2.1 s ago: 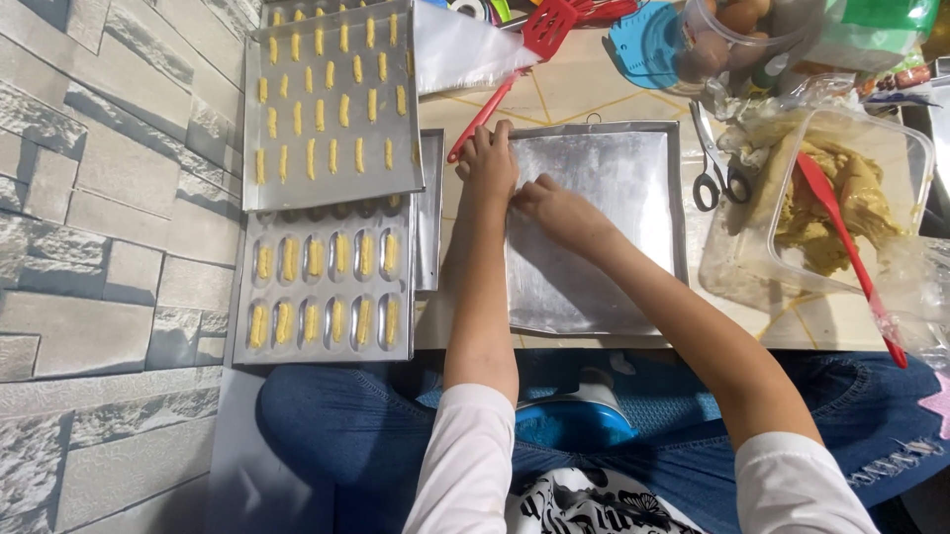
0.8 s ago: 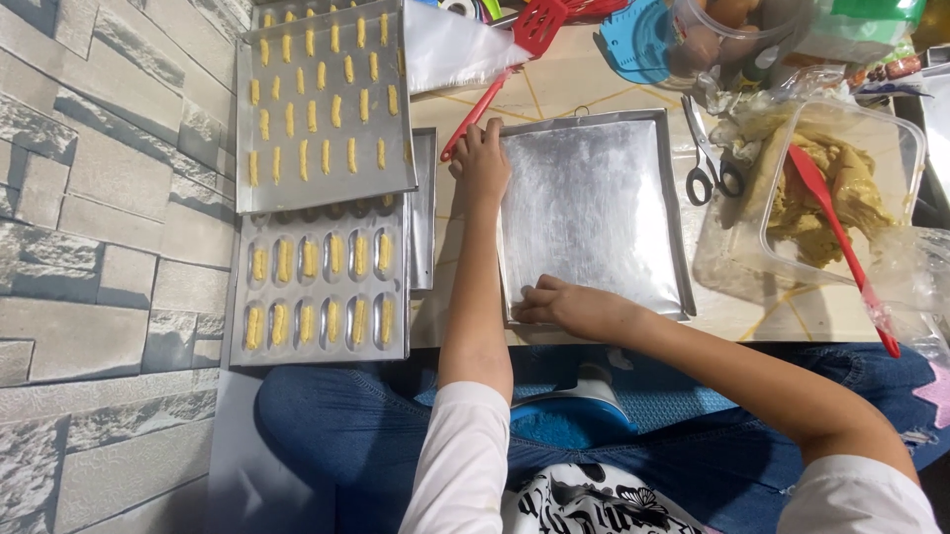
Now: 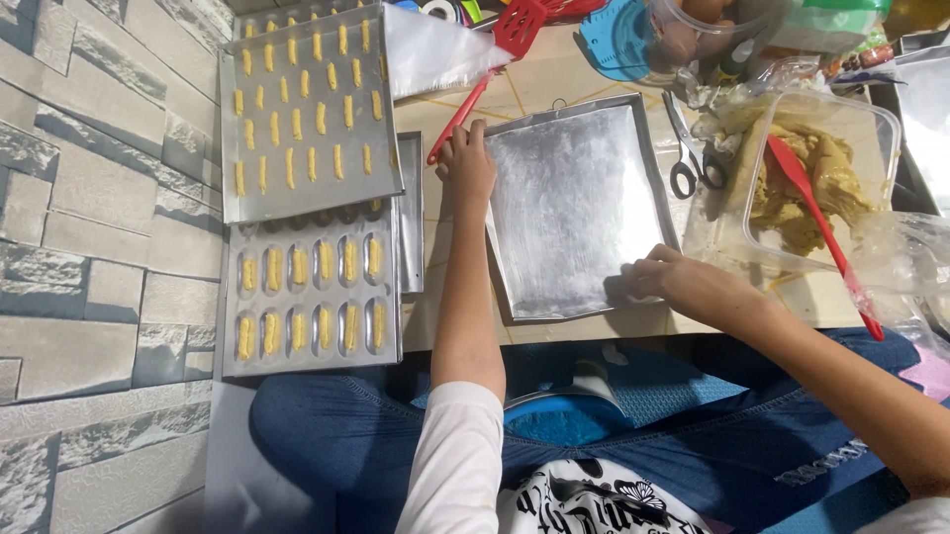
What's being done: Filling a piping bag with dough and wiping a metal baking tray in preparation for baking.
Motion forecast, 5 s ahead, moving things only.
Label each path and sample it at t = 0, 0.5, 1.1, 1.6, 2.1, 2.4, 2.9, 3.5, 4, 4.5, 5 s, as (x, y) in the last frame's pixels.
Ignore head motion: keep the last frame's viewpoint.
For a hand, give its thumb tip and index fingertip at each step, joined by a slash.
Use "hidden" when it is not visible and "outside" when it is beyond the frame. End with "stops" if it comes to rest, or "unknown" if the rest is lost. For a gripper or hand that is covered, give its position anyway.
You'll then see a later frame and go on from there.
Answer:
small crumpled white wipe: (634, 289) (664, 256) (658, 172) (637, 156) (638, 270) (625, 281) (582, 284) (562, 194) (556, 264) (585, 225) (547, 264)
right hand: (665, 282)/(649, 296) (688, 257)/(653, 241) (677, 179)/(656, 168) (651, 168)/(647, 162) (659, 279)/(629, 267) (644, 289)/(623, 279) (599, 283)/(581, 281) (569, 207)/(566, 192) (587, 273)/(564, 263) (597, 231)/(582, 224) (564, 270)/(545, 261)

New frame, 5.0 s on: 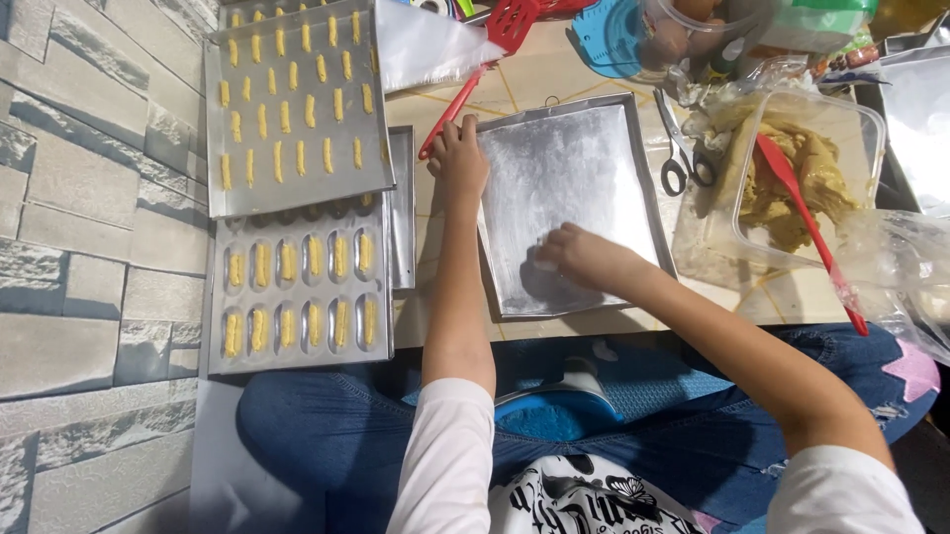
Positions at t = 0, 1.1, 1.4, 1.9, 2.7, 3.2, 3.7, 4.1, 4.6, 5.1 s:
empty square metal baking tray: (568, 206) (571, 210) (572, 211) (567, 210) (566, 209) (541, 230) (512, 210) (495, 203) stops
small crumpled white wipe: (540, 260) (682, 83) (675, 83) (690, 92) stops
clear piping bag with yellow dough: (882, 249) (882, 249) (882, 249) (882, 249) outside (856, 231) (698, 207) (655, 201) (651, 204) (642, 213)
red silicone spatula: (807, 218) (807, 218) (807, 218) (807, 218) (807, 218) (807, 218) (807, 218) (846, 211) (916, 133) (796, 216)
left hand: (473, 146)/(475, 127) (473, 155)/(475, 129) (474, 151)/(474, 127) (472, 154)/(473, 129) (468, 155)/(472, 134) (528, 152)/(536, 129) (594, 238)/(606, 219) (690, 271)/(706, 232) (665, 300)/(688, 260) (674, 313)/(692, 267)
right hand: (558, 266)/(539, 257) (716, 89)/(707, 91) (687, 121)/(688, 117) (823, 189)/(831, 173) (902, 143)/(930, 140) (797, 175)/(786, 182) (673, 190)/(672, 175) (762, 187)/(795, 137) (823, 159)/(793, 111) (681, 200)/(670, 195)

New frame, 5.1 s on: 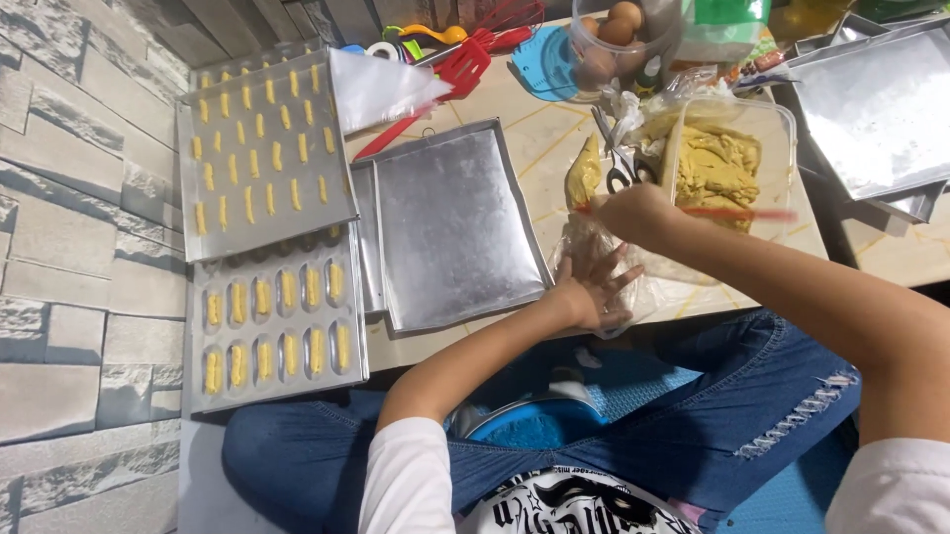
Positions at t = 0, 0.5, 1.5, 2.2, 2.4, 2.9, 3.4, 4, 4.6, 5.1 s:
clear piping bag with yellow dough: (588, 223) (581, 224) (568, 215) (570, 213) (573, 212) (577, 211) (581, 210) (584, 212) (579, 210) (572, 200)
red silicone spatula: (690, 212) (677, 220) (647, 197) (652, 167) (649, 152) (647, 159) (672, 173) (679, 174) (665, 204) (697, 156)
left hand: (631, 314)/(643, 268) (632, 320)/(647, 272) (631, 322)/(643, 271) (632, 318)/(644, 271) (632, 317)/(644, 270) (632, 317)/(645, 271) (632, 318)/(646, 272) (616, 259)/(617, 265) (608, 278)/(603, 273) (599, 266)/(593, 264)
right hand: (624, 207)/(613, 204) (615, 208)/(600, 203) (608, 186)/(596, 189) (592, 181)/(564, 171) (605, 169)/(574, 171) (581, 170)/(570, 159) (598, 175)/(588, 168) (607, 176)/(591, 168) (608, 184)/(596, 179) (619, 171)/(615, 164)

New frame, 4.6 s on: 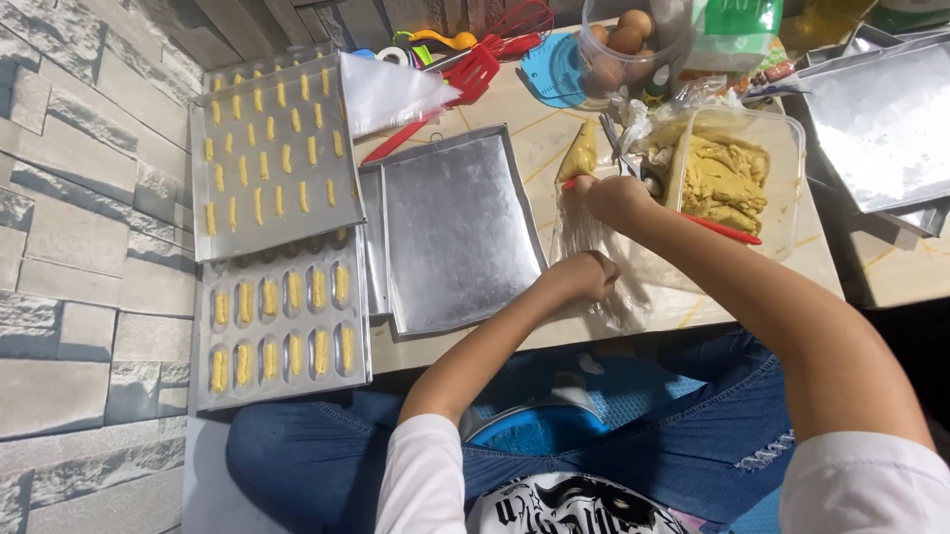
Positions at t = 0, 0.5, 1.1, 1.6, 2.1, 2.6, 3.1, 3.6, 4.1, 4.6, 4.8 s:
red silicone spatula: (668, 212) (701, 162) (677, 189) (680, 180) (675, 186) (691, 170) (666, 189) (677, 170) (671, 184) (677, 194) (671, 192)
left hand: (612, 284)/(607, 279) (603, 272)/(597, 270) (612, 254)/(625, 246) (614, 250)/(615, 254) (617, 256)/(620, 254) (616, 260)/(626, 260) (613, 261)/(630, 257) (619, 263)/(627, 263) (628, 269)/(642, 266) (629, 263)/(638, 261) (631, 273)/(645, 269)
right hand: (612, 191)/(601, 185) (623, 178)/(620, 170) (610, 192)/(592, 179) (589, 177)/(599, 179) (608, 184)/(605, 187) (621, 175)/(603, 165) (593, 202)/(576, 201) (607, 189)/(590, 167) (608, 188)/(584, 182) (608, 200)/(596, 204) (626, 177)/(590, 181)

